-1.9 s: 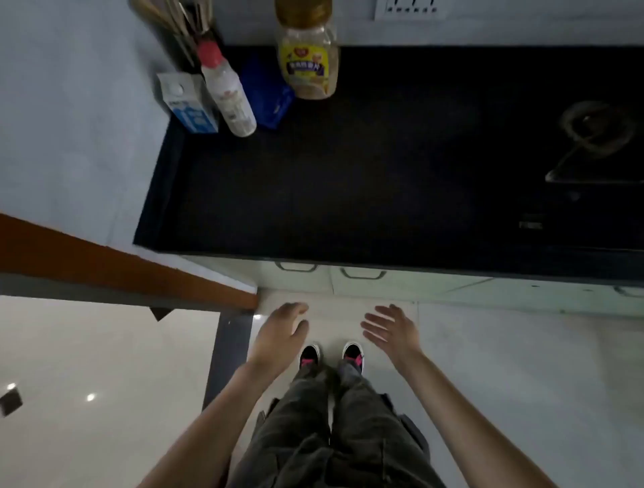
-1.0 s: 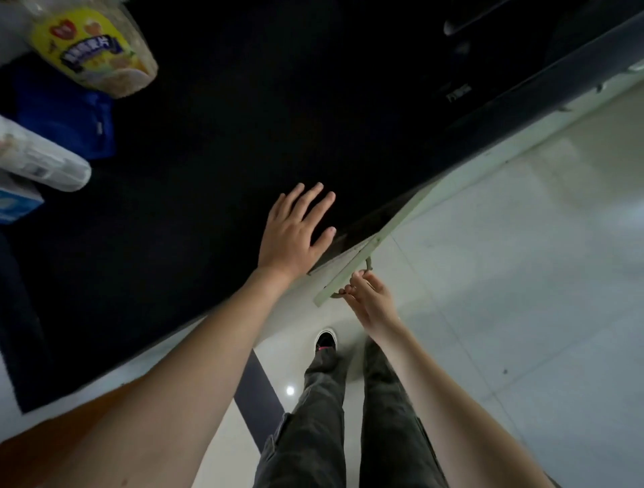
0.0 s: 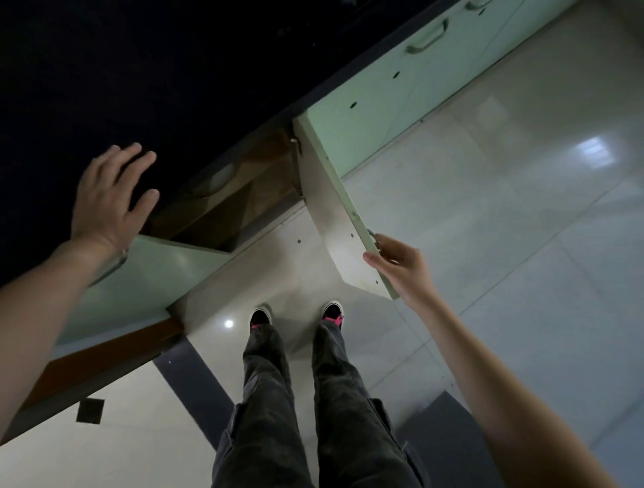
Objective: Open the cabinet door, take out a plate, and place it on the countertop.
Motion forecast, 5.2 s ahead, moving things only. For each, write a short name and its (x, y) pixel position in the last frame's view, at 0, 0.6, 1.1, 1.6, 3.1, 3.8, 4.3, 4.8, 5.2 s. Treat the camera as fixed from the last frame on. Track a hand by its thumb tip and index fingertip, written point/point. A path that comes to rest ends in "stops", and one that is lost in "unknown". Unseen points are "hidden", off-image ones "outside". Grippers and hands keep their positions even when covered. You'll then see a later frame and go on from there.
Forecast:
pale green cabinet door: (337, 209) (361, 191) (344, 198) (362, 167) stops
pale green cabinet door: (136, 285) (136, 285) (136, 285) (136, 285) (90, 376) (64, 412) (50, 428) (41, 436) (25, 458)
left hand: (152, 186)/(148, 151) (147, 192)/(144, 155) (143, 187)/(141, 156) (52, 293)/(65, 289) (86, 430)/(117, 417) outside outside outside outside
right hand: (365, 254)/(367, 246) (406, 222)/(405, 222) (396, 223)/(398, 208) (92, 242)/(81, 215) (46, 269)/(5, 245) (55, 258)/(20, 232) (53, 260)/(17, 234) (49, 266)/(11, 241) (111, 291)/(97, 284)

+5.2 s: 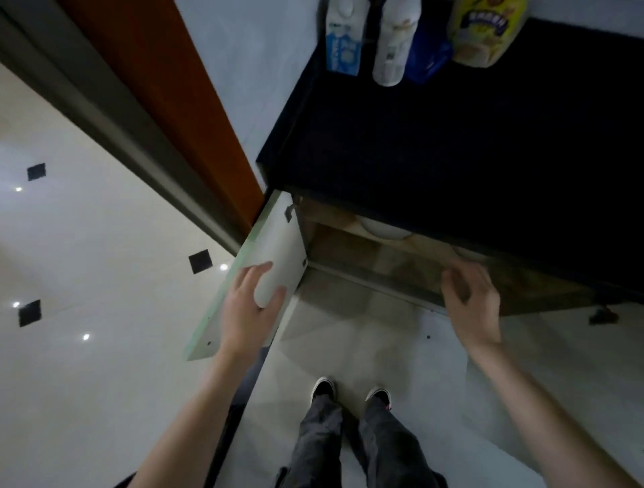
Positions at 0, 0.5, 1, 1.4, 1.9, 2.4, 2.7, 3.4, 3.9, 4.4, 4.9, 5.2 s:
white plate with yellow and gray cartoon rim: (385, 226) (385, 226) (384, 224) (390, 260) (470, 381) outside outside hidden hidden hidden hidden hidden
left hand: (282, 286)/(272, 263) (355, 239)/(351, 231) (363, 218)/(362, 211) (363, 260)/(360, 249) (375, 369)/(373, 338) (426, 437)/(444, 420) outside outside outside unknown
right hand: (446, 276)/(443, 263) (411, 251)/(407, 247) (404, 226)/(406, 222) (410, 274)/(409, 260) (494, 405)/(486, 373) outside outside outside unknown

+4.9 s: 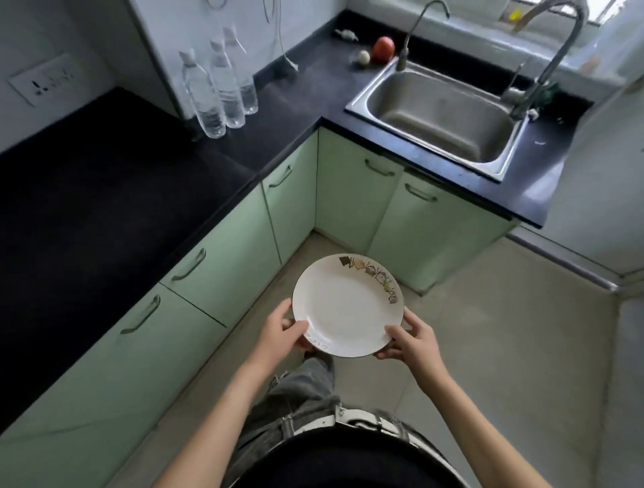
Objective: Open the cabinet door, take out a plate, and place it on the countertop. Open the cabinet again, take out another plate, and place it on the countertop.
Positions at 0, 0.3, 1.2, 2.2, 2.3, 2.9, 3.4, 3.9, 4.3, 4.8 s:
white plate with yellow and gray cartoon rim: (347, 305) (317, 199) (149, 125) (98, 126) (97, 124) (88, 114) (86, 103) hidden hidden hidden
left hand: (303, 324)/(306, 306) (283, 228)/(285, 215) (142, 168)/(130, 169) (91, 153)/(78, 153) (92, 152)/(77, 150) (77, 150)/(68, 158) (145, 228)/(141, 217) (335, 326)/(328, 326) (421, 385)/(414, 384) outside
right hand: (389, 331)/(386, 305) (357, 225)/(350, 202) (189, 132)/(175, 124) (138, 130)/(134, 126) (138, 129)/(133, 126) (135, 119)/(142, 122) (174, 159)/(172, 166) (217, 268)/(227, 273) (243, 394)/(257, 394) outside

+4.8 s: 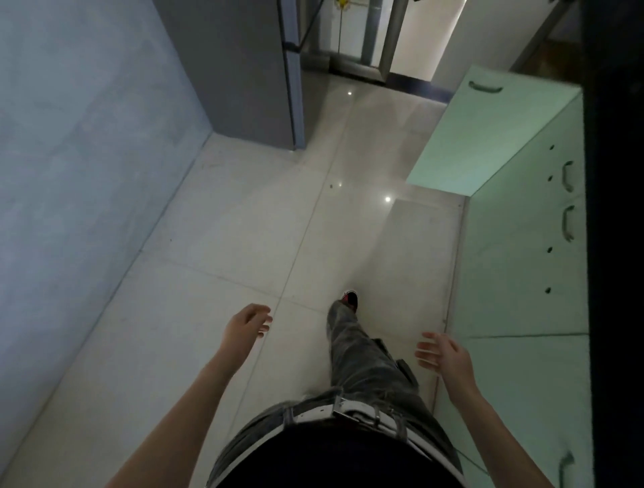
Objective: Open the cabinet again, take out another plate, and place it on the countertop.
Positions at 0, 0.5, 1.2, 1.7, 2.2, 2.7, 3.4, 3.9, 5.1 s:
white plate with lettering and colorful rim: hidden hidden (565, 101) (565, 101) (565, 101) (565, 101) (565, 113) (562, 104) outside
left hand: (263, 316)/(271, 315) (266, 180)/(272, 181) (344, 17)/(350, 17) outside outside (519, 3)/(520, 5) (558, 102)/(553, 107) (552, 101)/(557, 100) outside
right hand: (436, 338)/(421, 339) (400, 142)/(389, 148) (438, 53)/(428, 58) outside (508, 3)/(503, 2) (529, 42)/(531, 38) (558, 134)/(555, 141) (549, 125)/(560, 120) outside

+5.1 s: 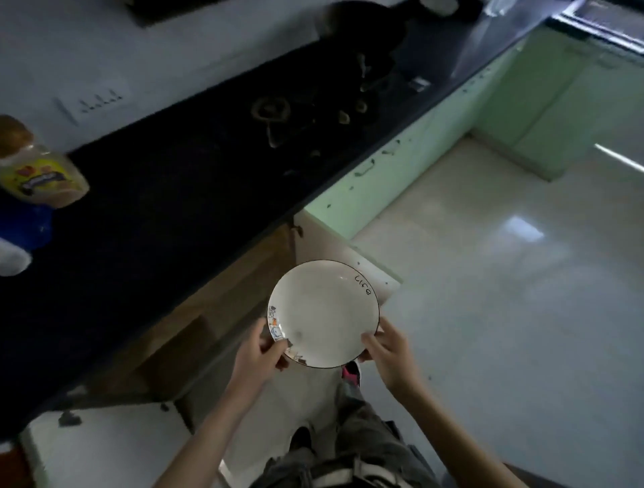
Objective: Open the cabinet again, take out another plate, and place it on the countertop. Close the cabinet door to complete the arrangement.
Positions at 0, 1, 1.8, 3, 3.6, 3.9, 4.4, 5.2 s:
white plate with lettering and colorful rim: (323, 314) (559, 272) (643, 121) (547, 6) outside outside (415, 2) outside
left hand: (287, 342)/(285, 327) (493, 278)/(498, 268) (593, 137)/(594, 133) (527, 31)/(524, 25) (479, 10)/(470, 12) (441, 15)/(434, 14) (407, 24)/(400, 21) (409, 17)/(400, 24)
right hand: (368, 339)/(360, 317) (570, 315)/(567, 302) (643, 160)/(643, 151) (553, 27)/(547, 16) (487, 2)/(477, 1) outside (423, 12)/(417, 8) (425, 10)/(423, 14)

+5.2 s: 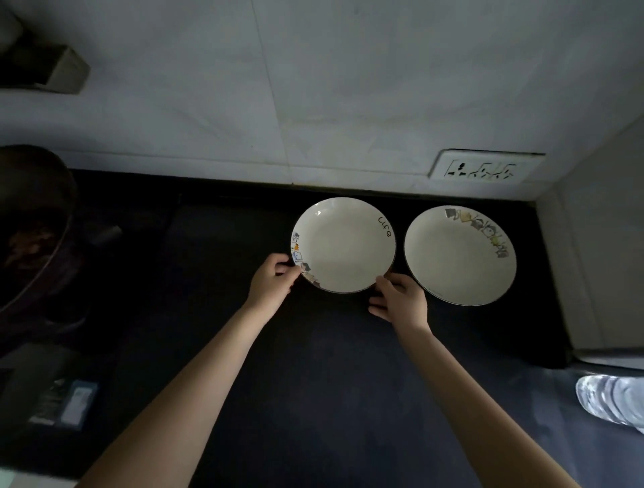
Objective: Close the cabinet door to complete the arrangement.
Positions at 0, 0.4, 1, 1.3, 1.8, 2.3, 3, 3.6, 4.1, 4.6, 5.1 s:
white plate with lettering and colorful rim: (343, 244) (346, 270) hidden hidden hidden hidden hidden hidden hidden hidden hidden
left hand: (300, 267)/(291, 258) (290, 478)/(298, 472) outside outside outside outside outside outside outside outside outside
right hand: (379, 276)/(379, 276) (399, 429)/(385, 442) outside outside outside outside outside outside outside outside outside

